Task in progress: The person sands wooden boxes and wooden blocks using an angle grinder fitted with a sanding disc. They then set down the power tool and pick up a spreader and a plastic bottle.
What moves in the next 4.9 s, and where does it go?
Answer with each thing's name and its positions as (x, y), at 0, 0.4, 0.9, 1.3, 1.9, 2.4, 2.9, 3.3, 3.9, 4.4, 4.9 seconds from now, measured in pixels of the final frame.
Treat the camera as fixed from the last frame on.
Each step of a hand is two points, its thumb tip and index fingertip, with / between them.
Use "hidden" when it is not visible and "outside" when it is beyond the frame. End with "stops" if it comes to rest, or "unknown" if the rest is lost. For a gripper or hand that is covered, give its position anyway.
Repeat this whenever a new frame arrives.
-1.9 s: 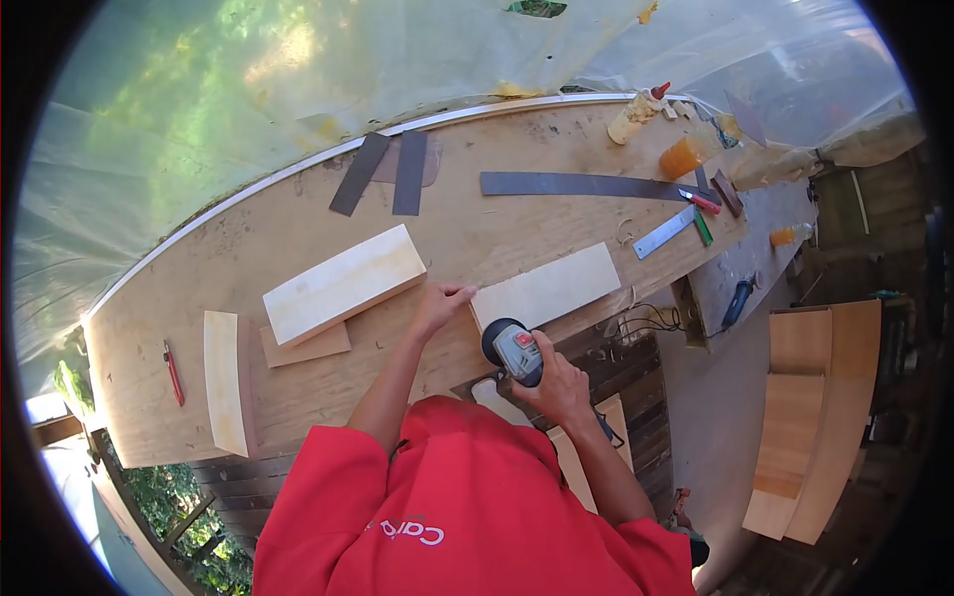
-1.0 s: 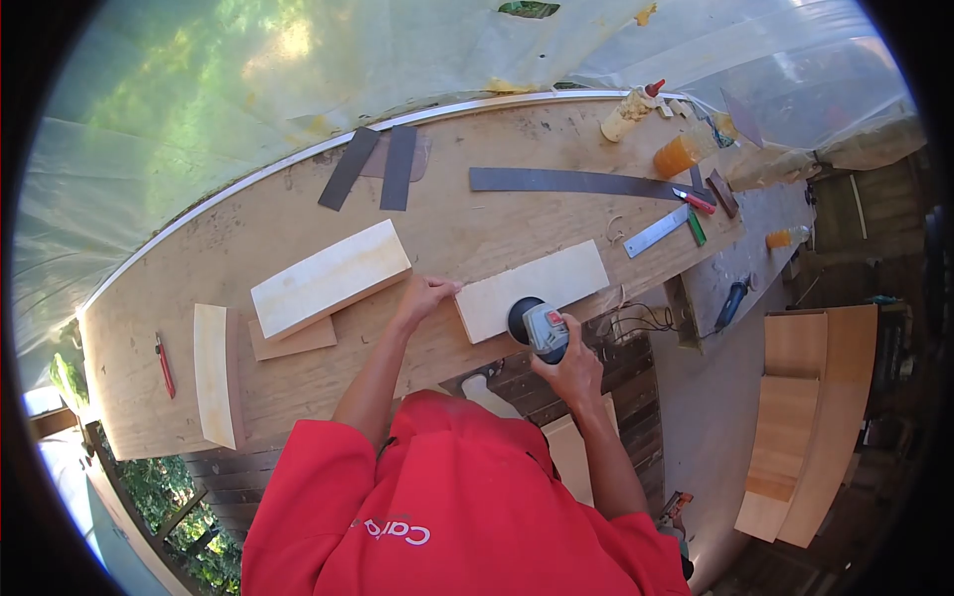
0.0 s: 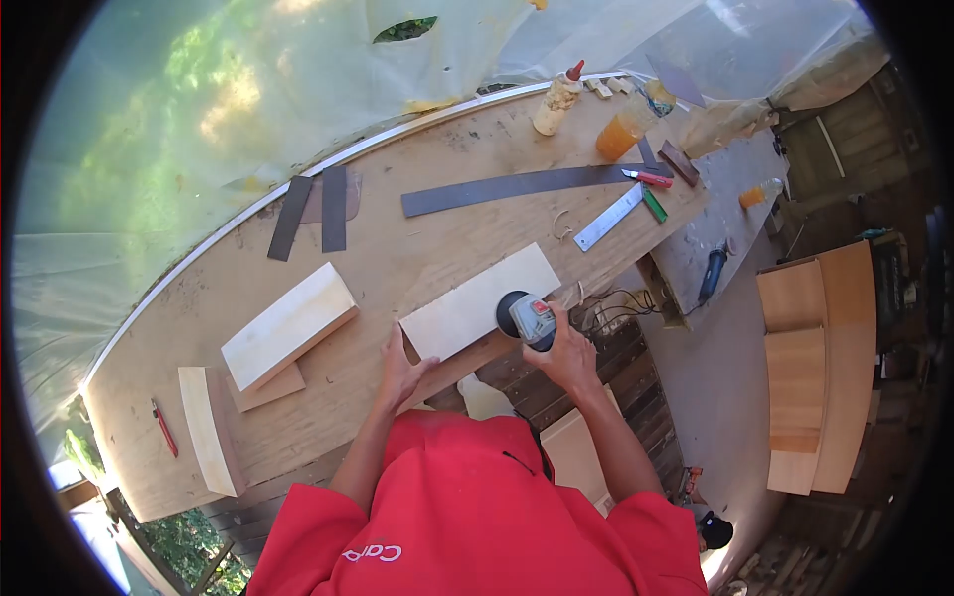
angle grinder with grey head and sanding disc: (534, 322) (594, 284) (496, 337) (445, 372) (559, 299) (557, 301) (450, 371) (538, 315) (635, 294) (662, 345) (635, 354)
long pale wooden box: (479, 305) (483, 301) (475, 304) (471, 304) (479, 304) (478, 303) (478, 303) (480, 304) (508, 291) (499, 291) (475, 288)
left hand: (437, 360)/(390, 319) (438, 368)/(388, 318) (369, 306)/(396, 318) (366, 305)/(401, 318) (437, 365)/(402, 327) (404, 354)/(392, 329) (347, 304)/(372, 307) (427, 344)/(403, 331) (480, 346)/(456, 280) (449, 318)/(528, 302) (499, 333)/(461, 276)
right hand: (526, 348)/(551, 302) (584, 306)/(611, 270) (494, 365)/(516, 315) (447, 402)/(463, 347) (555, 323)/(578, 281) (551, 326)/(575, 282) (453, 401)/(468, 346) (534, 339)/(558, 296) (622, 306)/(646, 288) (653, 347)/(675, 339) (623, 360)/(649, 347)

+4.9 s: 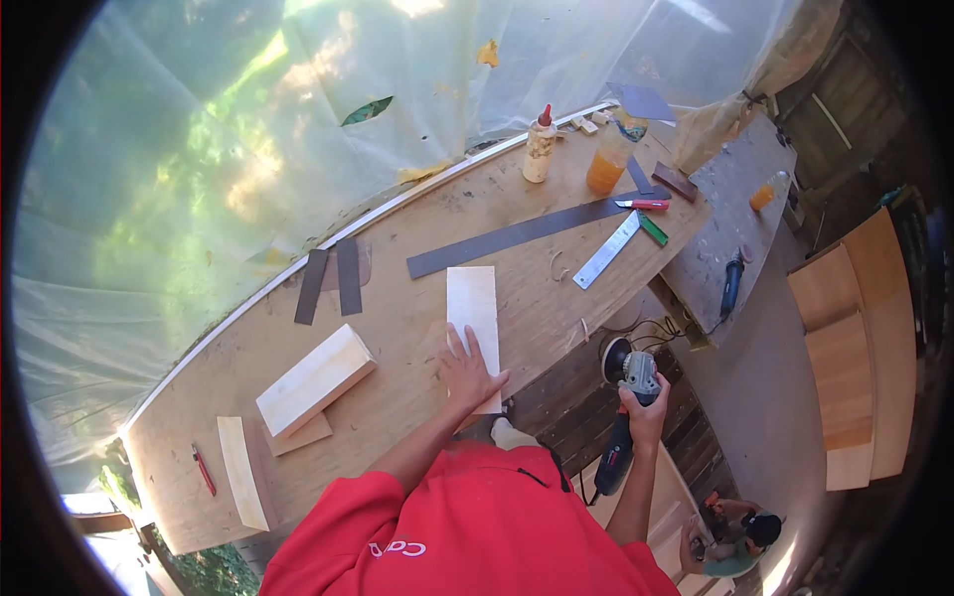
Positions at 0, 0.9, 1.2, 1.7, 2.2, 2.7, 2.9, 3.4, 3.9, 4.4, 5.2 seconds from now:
angle grinder with grey head and sanding disc: (638, 381) (448, 422) (440, 430) (506, 356) (431, 433) (537, 326) (547, 311) (451, 410) (470, 388) (553, 310) (425, 427)
long pale wooden box: (474, 337) (446, 363) (445, 363) (447, 363) stops
left hand: (506, 376)/(464, 327) (402, 381)/(410, 371) (396, 380)/(407, 371) (397, 381)/(408, 373) (396, 381)/(408, 372) (395, 382)/(405, 372) (394, 381)/(405, 373) (396, 382)/(406, 373) (409, 398)/(400, 375) (424, 436)/(384, 384) (348, 391)/(378, 389)
right hand: (624, 389)/(653, 373) (458, 447)/(458, 395) (451, 456)/(449, 406) (503, 380)/(519, 334) (440, 458)/(444, 409) (534, 349)/(550, 307) (543, 334)/(561, 292) (456, 434)/(464, 384) (475, 416)/(484, 364) (551, 333)/(570, 290) (434, 453)/(432, 403)

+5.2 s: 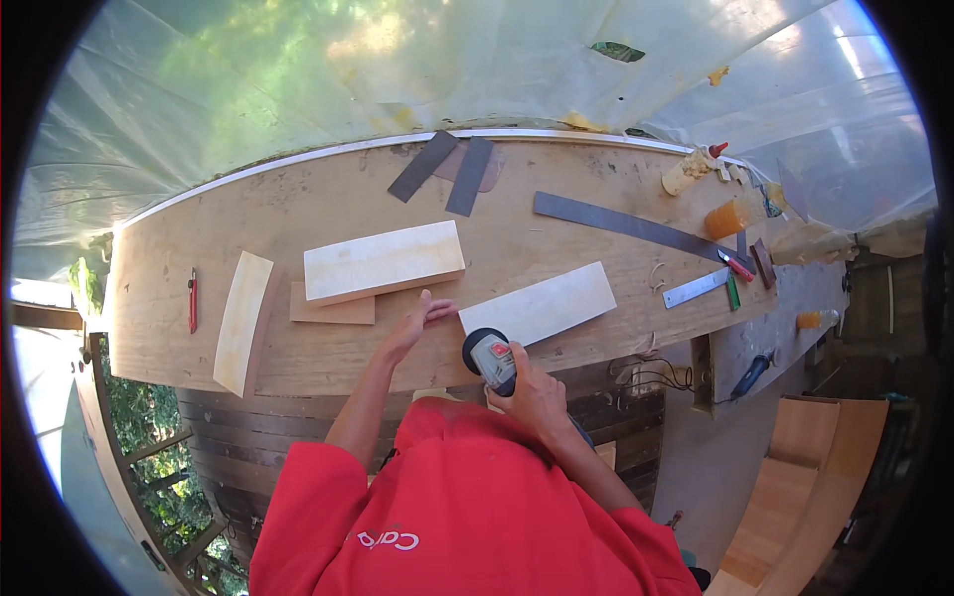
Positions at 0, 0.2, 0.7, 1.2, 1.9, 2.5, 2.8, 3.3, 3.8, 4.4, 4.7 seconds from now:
angle grinder with grey head and sanding disc: (495, 364) (546, 336) (537, 330) (545, 351) (694, 318) (593, 330) (538, 356) (520, 369) (677, 311) (670, 403) (666, 441)
left hand: (425, 289)/(449, 301) (433, 299)/(452, 305) (425, 283)/(445, 295) (444, 325)/(438, 345) (471, 358)/(465, 354) (440, 327)/(440, 326) (415, 298)/(418, 300) (412, 283)/(417, 281) (470, 387)/(488, 360) (600, 427)/(610, 400) (617, 459)/(612, 452)
right hand: (491, 394)/(514, 343) (539, 361)/(569, 317) (529, 356)/(560, 310) (531, 378)/(560, 331) (672, 329)/(697, 314) (578, 352)/(607, 313) (530, 382)/(562, 338) (504, 397)/(533, 351) (658, 326)/(685, 310) (701, 373)/(703, 364) (680, 420)/(692, 416)

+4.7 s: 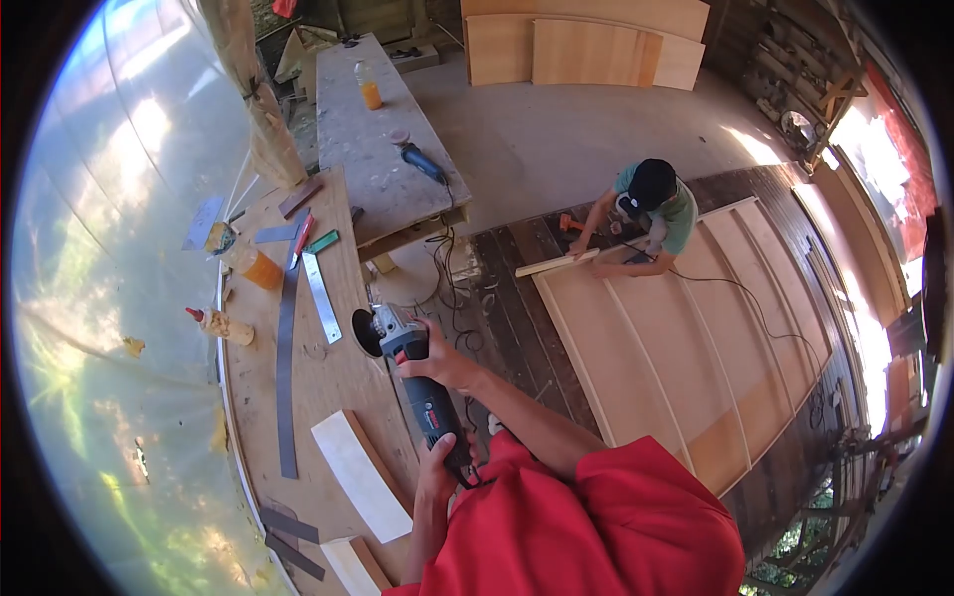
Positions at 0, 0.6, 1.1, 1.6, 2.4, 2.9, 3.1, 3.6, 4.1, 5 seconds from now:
angle grinder with grey head and sanding disc: (420, 386) (416, 272) (409, 196) (392, 180) (396, 177) stops
long pale wooden box: (362, 475) (362, 475) (362, 475) (362, 475) (347, 454) (354, 445) (363, 440) (335, 449) (336, 452) (305, 408)
left hand: (450, 438)/(456, 422) (449, 321)/(426, 327) (406, 243)/(388, 241) (386, 388)/(367, 404) (338, 405)/(305, 425) (349, 409)/(310, 410) (377, 433)/(343, 437) (341, 431)/(312, 436) (346, 457)/(317, 444) (289, 325)/(256, 333)
right hand: (399, 371)/(412, 320) (405, 300)/(422, 281) (405, 210)/(411, 208) (372, 202)/(376, 200) (399, 202)/(415, 186) (403, 200)/(414, 185) (410, 214)/(416, 205) (348, 354)/(335, 352) (357, 376)/(339, 378) (225, 258)/(214, 242)

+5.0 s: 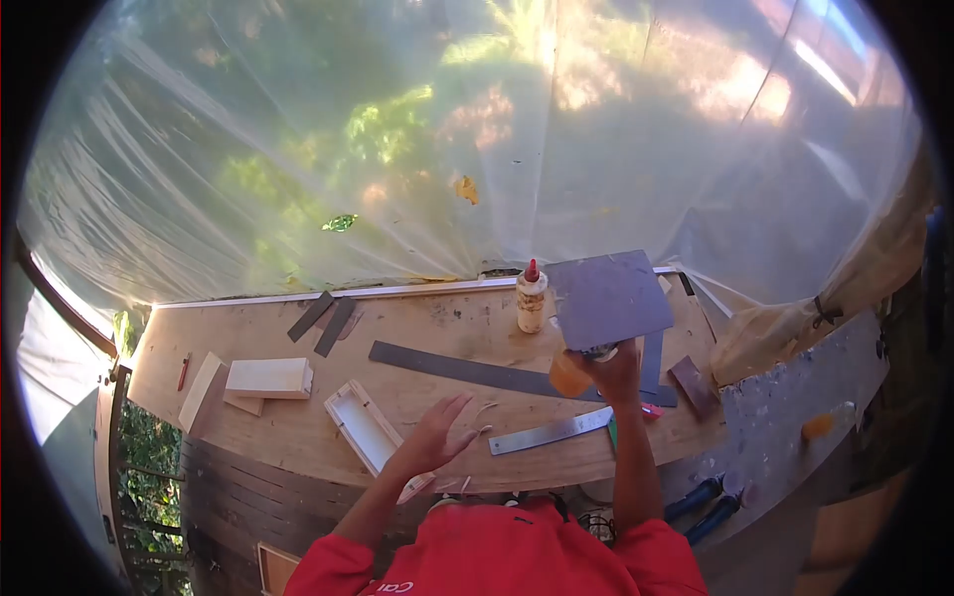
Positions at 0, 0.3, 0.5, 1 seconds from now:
plastic bottle of orange liquid: (584, 362) (502, 426) (489, 440) (452, 472)
flat brown square spreader: (608, 299) (531, 346) (518, 372) (612, 354)
left hand: (474, 437)/(470, 393) (539, 433)/(501, 359) (517, 445)/(484, 383) (480, 491)/(476, 431)
right hand: (570, 352)/(603, 321) (511, 431)/(526, 373) (531, 411)/(571, 356) (619, 359)/(606, 362)

